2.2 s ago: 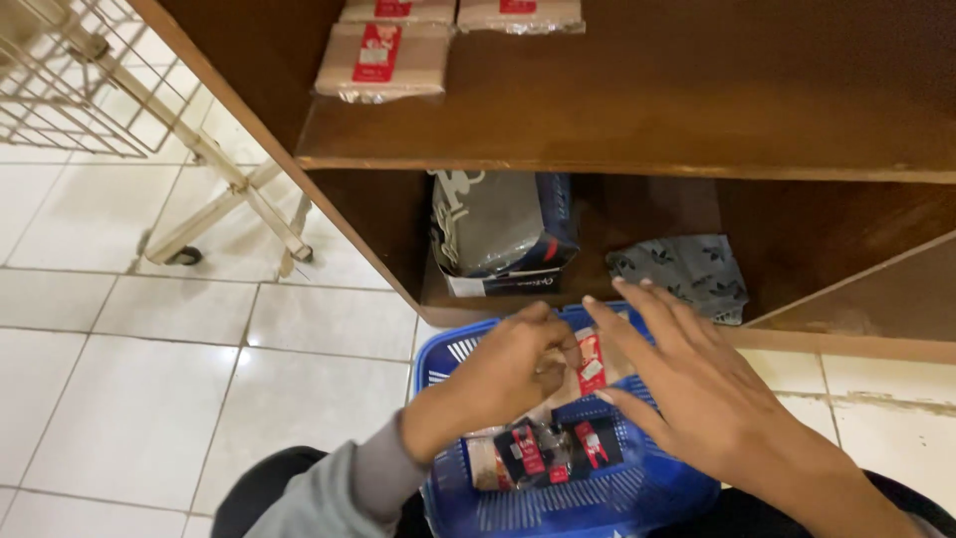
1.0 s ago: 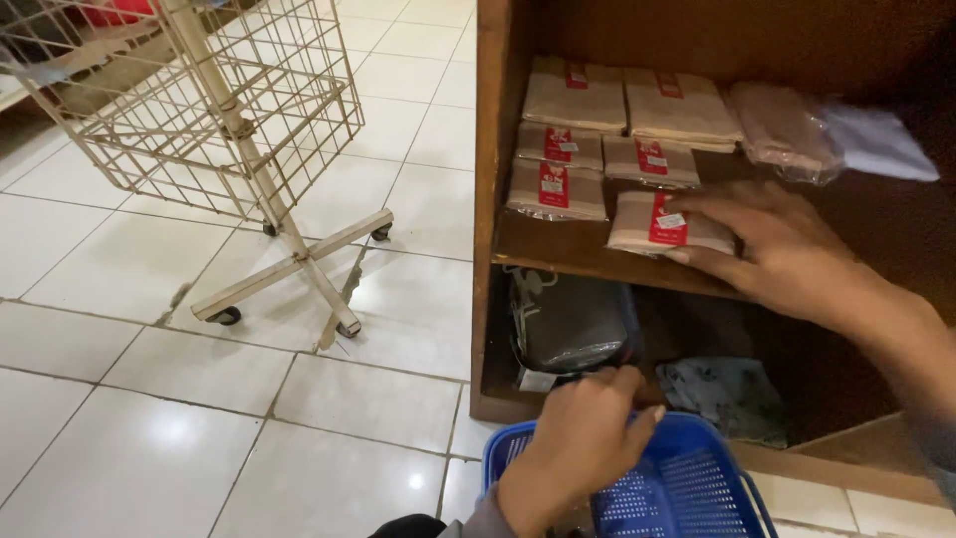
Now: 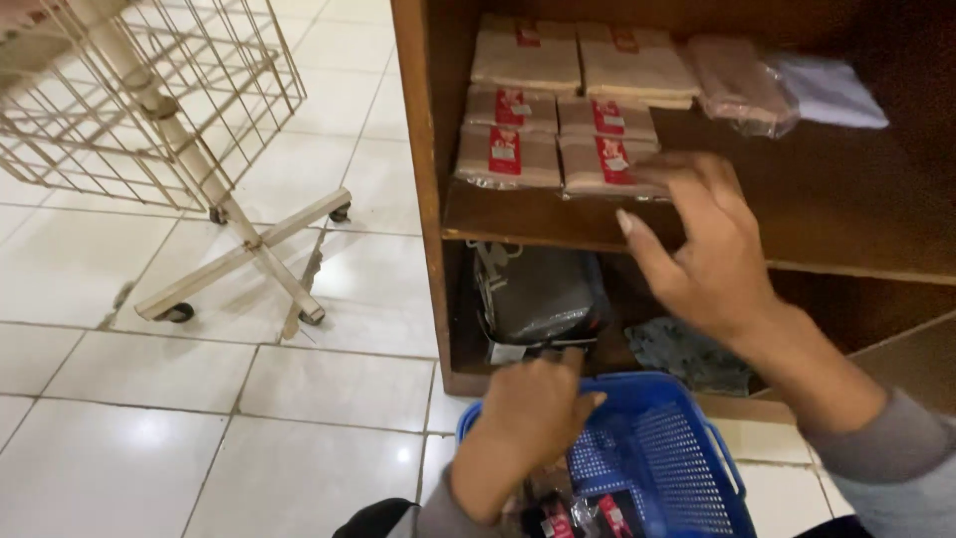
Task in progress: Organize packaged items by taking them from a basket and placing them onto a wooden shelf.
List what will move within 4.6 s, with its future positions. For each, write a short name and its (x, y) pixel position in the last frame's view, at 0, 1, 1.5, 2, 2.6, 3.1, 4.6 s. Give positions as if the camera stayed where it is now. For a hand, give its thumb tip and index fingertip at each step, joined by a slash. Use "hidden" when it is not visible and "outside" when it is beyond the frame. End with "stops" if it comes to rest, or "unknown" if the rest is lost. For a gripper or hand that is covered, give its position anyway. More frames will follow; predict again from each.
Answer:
beige packet with red label: hidden (564, 473) (558, 475) (549, 463) (602, 395) (683, 289) (708, 136)
left hand: (602, 400)/(569, 373) (539, 397)/(512, 376) (536, 396)/(512, 348) (544, 393)/(526, 367) (575, 379)/(560, 386) (552, 324)/(576, 358) (588, 350)/(563, 338)
right hand: (624, 236)/(630, 187) (573, 502)/(576, 484) (560, 483)/(563, 469) (553, 462)/(547, 456) (611, 410)/(631, 351) (665, 353)/(676, 261) (711, 172)/(699, 110)

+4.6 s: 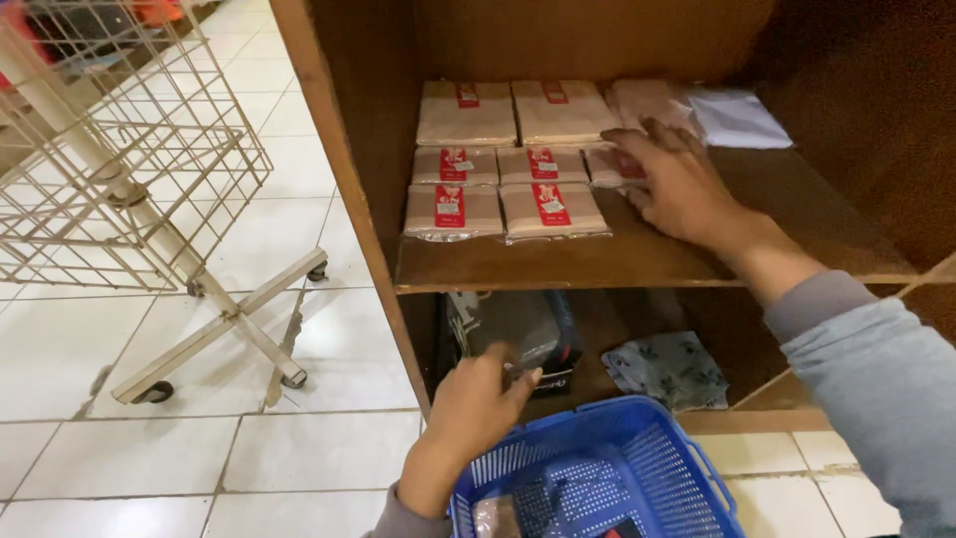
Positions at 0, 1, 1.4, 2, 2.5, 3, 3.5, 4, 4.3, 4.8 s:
beige packet with red label: (621, 163) hidden hidden hidden hidden hidden (642, 165) stops
beige packet with red label: (494, 519) (506, 526) (504, 527) (503, 534) (509, 521) (544, 461) (567, 403) (695, 256) (687, 208) (658, 207)
left hand: (536, 373)/(513, 364) (505, 418)/(475, 401) (491, 418)/(463, 405) (495, 423)/(473, 417) (496, 419)/(472, 412) (511, 426)/(477, 419) (542, 416)/(523, 416) (515, 350)/(522, 372) (528, 376)/(511, 382) (535, 395)/(509, 384)
right hand: (631, 195)/(610, 141) outside/(520, 516) outside/(533, 511) outside/(497, 526) (521, 526)/(509, 537) (564, 471)/(539, 450) (604, 414)/(587, 383) (736, 288)/(735, 261) (722, 213)/(720, 196) (678, 228)/(689, 208)

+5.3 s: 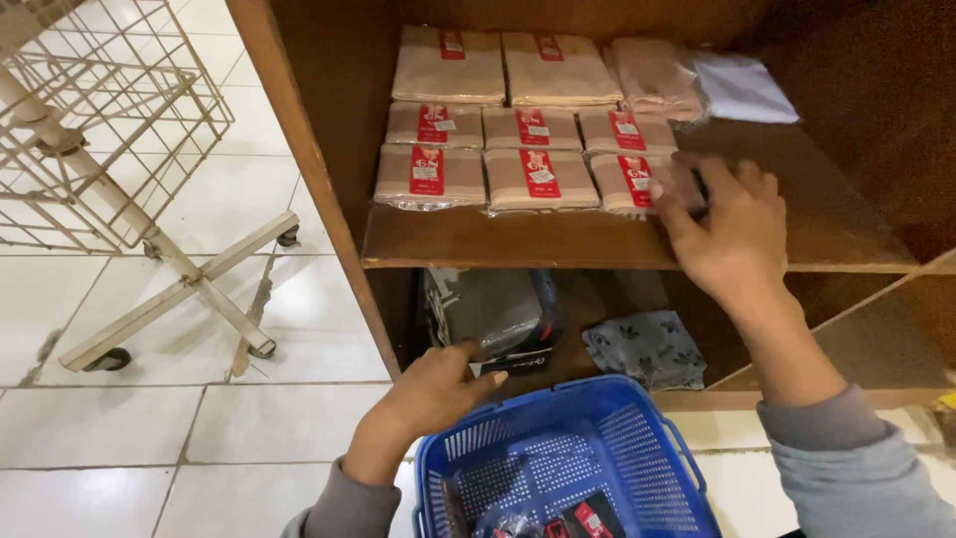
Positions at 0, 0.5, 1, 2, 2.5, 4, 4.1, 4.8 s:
beige packet with red label: (639, 182) (669, 184) stops
beige packet with red label: hidden hidden hidden hidden (501, 499) (536, 243) (493, 236) (441, 231)
left hand: (504, 380)/(481, 370) (480, 392)/(451, 384) (478, 405)/(458, 397) (489, 412)/(468, 397) (498, 412)/(471, 401) (496, 390)/(464, 379) (495, 392)/(460, 382) (497, 403)/(464, 393)
right hand: (658, 204)/(688, 176) (510, 425)/(515, 403) outside/(477, 537) outside/(483, 504) (518, 509)/(496, 483) (565, 306)/(527, 248) (516, 295)/(484, 244) (429, 271)/(413, 233)

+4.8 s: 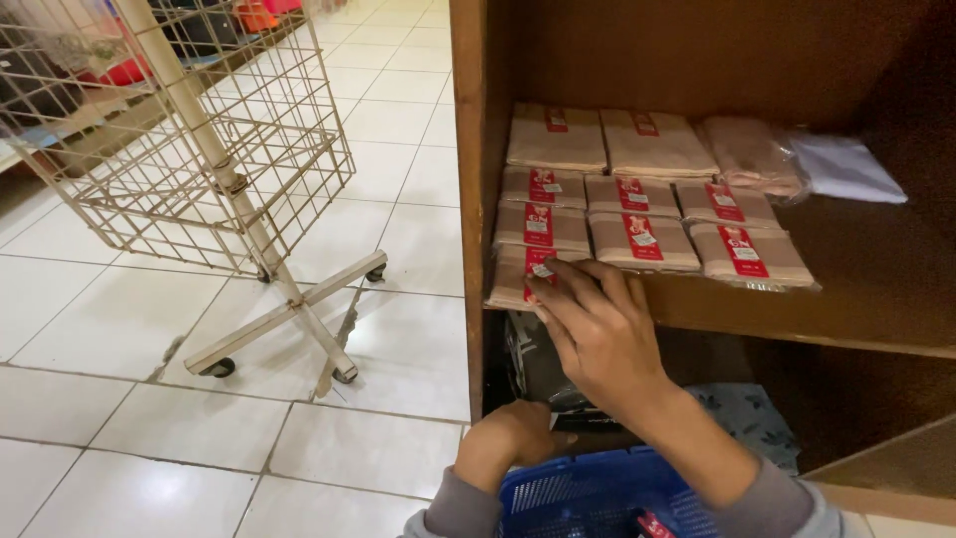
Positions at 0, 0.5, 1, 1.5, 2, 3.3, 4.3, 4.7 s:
beige packet with red label: hidden hidden hidden hidden outside (669, 454) (675, 306) (665, 299)
right hand: (541, 311)/(531, 279) (541, 320)/(540, 292) (541, 329)/(539, 279) (598, 468)/(613, 456) outside (699, 456)/(685, 439) (671, 346)/(677, 320) (654, 333)/(658, 310)

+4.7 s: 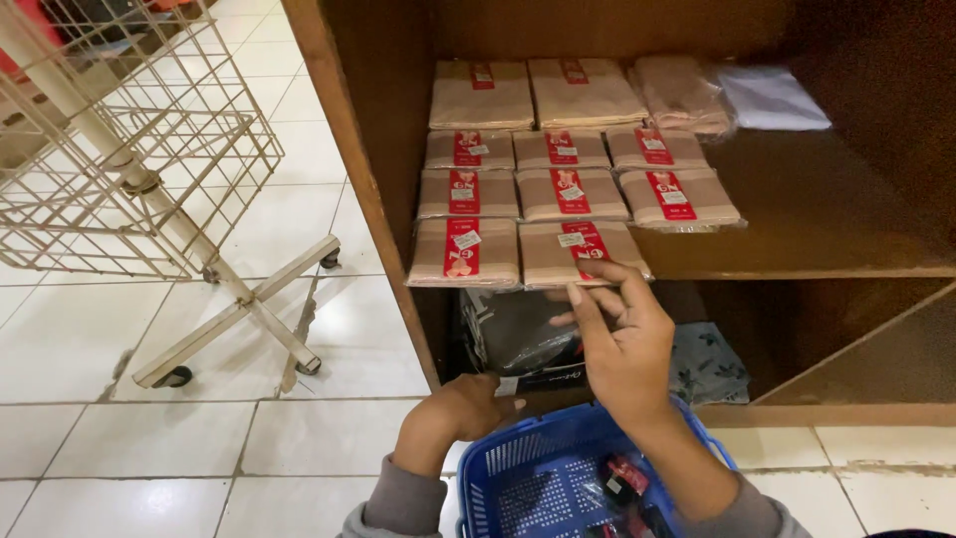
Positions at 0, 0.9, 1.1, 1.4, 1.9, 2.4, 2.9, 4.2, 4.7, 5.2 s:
beige packet with red label: (583, 253) (602, 240) stops
beige packet with red label: outside outside outside outside outside outside (536, 460) (728, 234) (727, 214) (727, 214)
left hand: (522, 403)/(493, 397) (521, 404)/(491, 399) (521, 403)/(491, 399) (522, 401)/(492, 402) (519, 400)/(491, 400) (518, 399)/(487, 400) (513, 395)/(491, 388) (521, 393)/(496, 394) (520, 399)/(498, 396) (520, 402)/(512, 401)
right hand: (575, 288)/(579, 264) (555, 437)/(569, 421) (538, 533)/(544, 521) outside outside outside (549, 450)/(540, 440) (745, 268)/(739, 250) (767, 299)/(806, 264) (637, 456)/(643, 451)

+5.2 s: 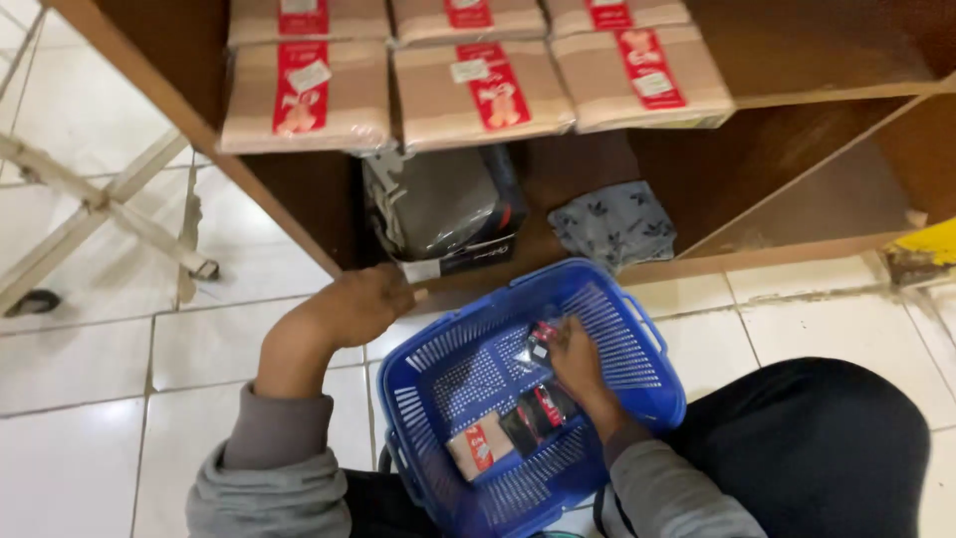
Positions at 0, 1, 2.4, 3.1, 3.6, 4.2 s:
beige packet with red label: (480, 445) (485, 452) outside outside outside outside
left hand: (418, 303)/(414, 299) (431, 285)/(401, 280) (429, 270)/(405, 264) (428, 261)/(402, 257) (425, 269)/(397, 270) (408, 289)/(384, 273)
right hand: (550, 332)/(556, 327) (500, 449)/(493, 425) outside outside outside outside

